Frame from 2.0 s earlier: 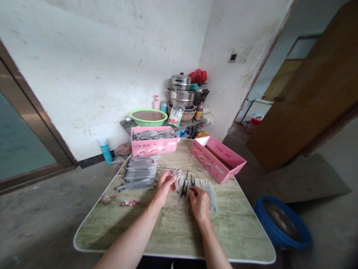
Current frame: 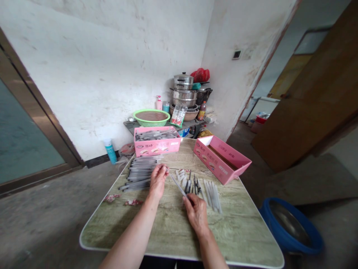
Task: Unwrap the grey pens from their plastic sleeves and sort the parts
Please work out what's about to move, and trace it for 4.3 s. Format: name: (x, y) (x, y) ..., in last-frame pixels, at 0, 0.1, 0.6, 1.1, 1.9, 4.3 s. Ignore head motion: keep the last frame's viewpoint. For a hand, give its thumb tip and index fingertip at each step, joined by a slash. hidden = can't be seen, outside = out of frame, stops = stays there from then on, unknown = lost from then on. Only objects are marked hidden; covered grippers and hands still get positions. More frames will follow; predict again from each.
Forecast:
translucent grey pen barrel: (180, 188) (180, 188) (180, 185) (180, 185) (168, 187) hidden
left hand: (166, 168)/(165, 166) (167, 168)/(166, 167) (172, 171)/(171, 170) (173, 172)/(171, 172) (166, 169)/(167, 165) unknown

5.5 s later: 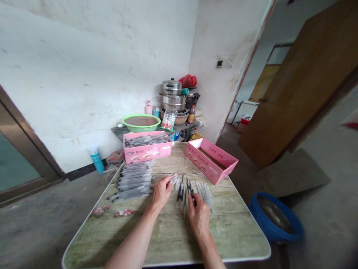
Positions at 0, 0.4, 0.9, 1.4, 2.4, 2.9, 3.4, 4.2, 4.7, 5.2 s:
translucent grey pen barrel: (199, 190) (199, 190) (192, 187) (189, 183) (190, 185) (190, 185) (188, 177) (187, 177) (189, 175) (208, 174)
left hand: (171, 182)/(175, 177) (171, 181)/(175, 177) (174, 180)/(177, 180) (170, 175)/(171, 177) (167, 174)/(169, 176) (173, 177)/(174, 180) (177, 196)/(177, 197) (177, 195)/(177, 195) (179, 191)/(180, 192) (187, 196)/(185, 199)
right hand: (191, 196)/(189, 200) (207, 205)/(210, 206) (196, 195)/(195, 197) (189, 189)/(186, 189) (190, 192)/(188, 188) (187, 193)/(186, 191) (190, 189)/(189, 192) (189, 190)/(188, 193) (191, 188)/(189, 190) (202, 184)/(199, 182)

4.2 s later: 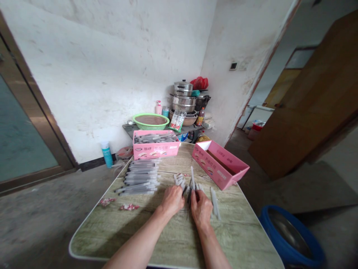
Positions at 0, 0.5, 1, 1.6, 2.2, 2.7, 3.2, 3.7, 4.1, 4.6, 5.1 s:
translucent grey pen barrel: (192, 179) (195, 177) (216, 177) (207, 178) (190, 194) (203, 198) (203, 198) hidden hidden hidden hidden
left hand: (181, 196)/(181, 196) (184, 192)/(184, 193) (192, 198)/(190, 201) (192, 196)/(191, 199) (187, 184)/(188, 189) (176, 177)/(177, 177) (177, 178)/(178, 178) (180, 178)/(180, 179) stops
right hand: (194, 192)/(193, 196) (197, 190)/(195, 192) (209, 187)/(205, 185) (203, 187)/(200, 193) (191, 194)/(190, 202) (216, 196)/(213, 197) (212, 202)/(210, 201) (191, 188)/(190, 187) (189, 189)/(188, 188) (190, 189)/(189, 188) (191, 188)/(188, 191)

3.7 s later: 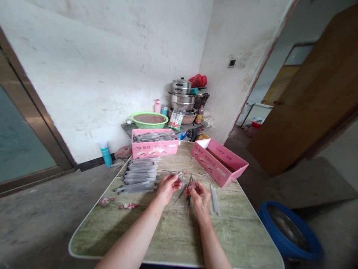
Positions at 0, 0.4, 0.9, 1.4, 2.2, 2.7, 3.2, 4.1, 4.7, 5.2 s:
thin pen refill: (174, 173) (174, 173) (174, 173) (174, 173) (174, 173) (175, 173) (175, 173) (162, 174) hidden hidden
left hand: (180, 176)/(179, 177) (181, 176)/(180, 178) (181, 177)/(181, 177) (181, 176)/(181, 177) (181, 177)/(180, 177) (181, 177)/(180, 177) (182, 177)/(181, 177) (171, 176)/(175, 173) (177, 184)/(180, 180) (179, 188)/(180, 184)
right hand: (190, 186)/(190, 185) (189, 186)/(188, 186) (189, 187)/(188, 185) (190, 186)/(188, 189) (191, 185)/(188, 190) (189, 186)/(188, 188) (191, 186)/(188, 194) (200, 185)/(195, 193) stops

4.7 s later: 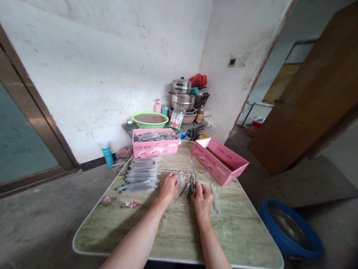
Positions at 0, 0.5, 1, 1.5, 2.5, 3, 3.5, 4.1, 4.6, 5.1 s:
translucent grey pen barrel: (195, 173) (194, 172) (180, 178) (177, 181) (178, 181) (177, 181) hidden hidden hidden hidden
left hand: (178, 183)/(181, 179) (180, 187)/(180, 183) (167, 168)/(167, 167) (166, 167)/(166, 166) (170, 169)/(168, 169) (170, 168)/(169, 167) unknown
right hand: (199, 183)/(195, 193) (199, 183)/(195, 194) (188, 187)/(188, 199) (186, 189)/(187, 202) (189, 187)/(189, 199) (187, 189)/(185, 198) (186, 190)/(185, 200) (185, 191)/(184, 200) (211, 187)/(206, 186) (203, 196)/(204, 198)

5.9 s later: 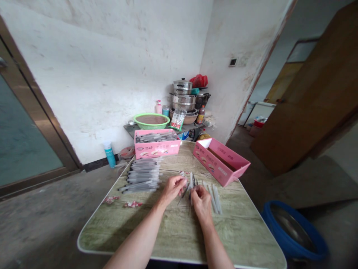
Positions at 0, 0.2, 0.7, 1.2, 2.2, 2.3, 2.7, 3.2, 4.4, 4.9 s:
translucent grey pen barrel: (191, 182) (186, 189) hidden hidden hidden hidden hidden hidden hidden hidden
black pen refill: hidden hidden hidden (196, 191) (191, 202) (190, 202) (188, 199) (198, 182) (195, 189) (193, 192)
left hand: (186, 181)/(187, 184) (187, 182)/(186, 187) (178, 174)/(179, 178) (179, 174)/(178, 180) (175, 172)/(176, 175) (175, 172)/(176, 175) (180, 175)/(181, 179) (173, 175)/(175, 173) (179, 174)/(178, 175) (181, 176)/(180, 176)
right hand: (193, 188)/(193, 194) (190, 188)/(188, 193) (201, 187)/(199, 186) (201, 194)/(201, 198) (198, 211)/(197, 215) (197, 213)/(196, 218) (196, 209)/(194, 214) (208, 186)/(205, 194) (195, 189)/(196, 193) (193, 190)/(192, 188)

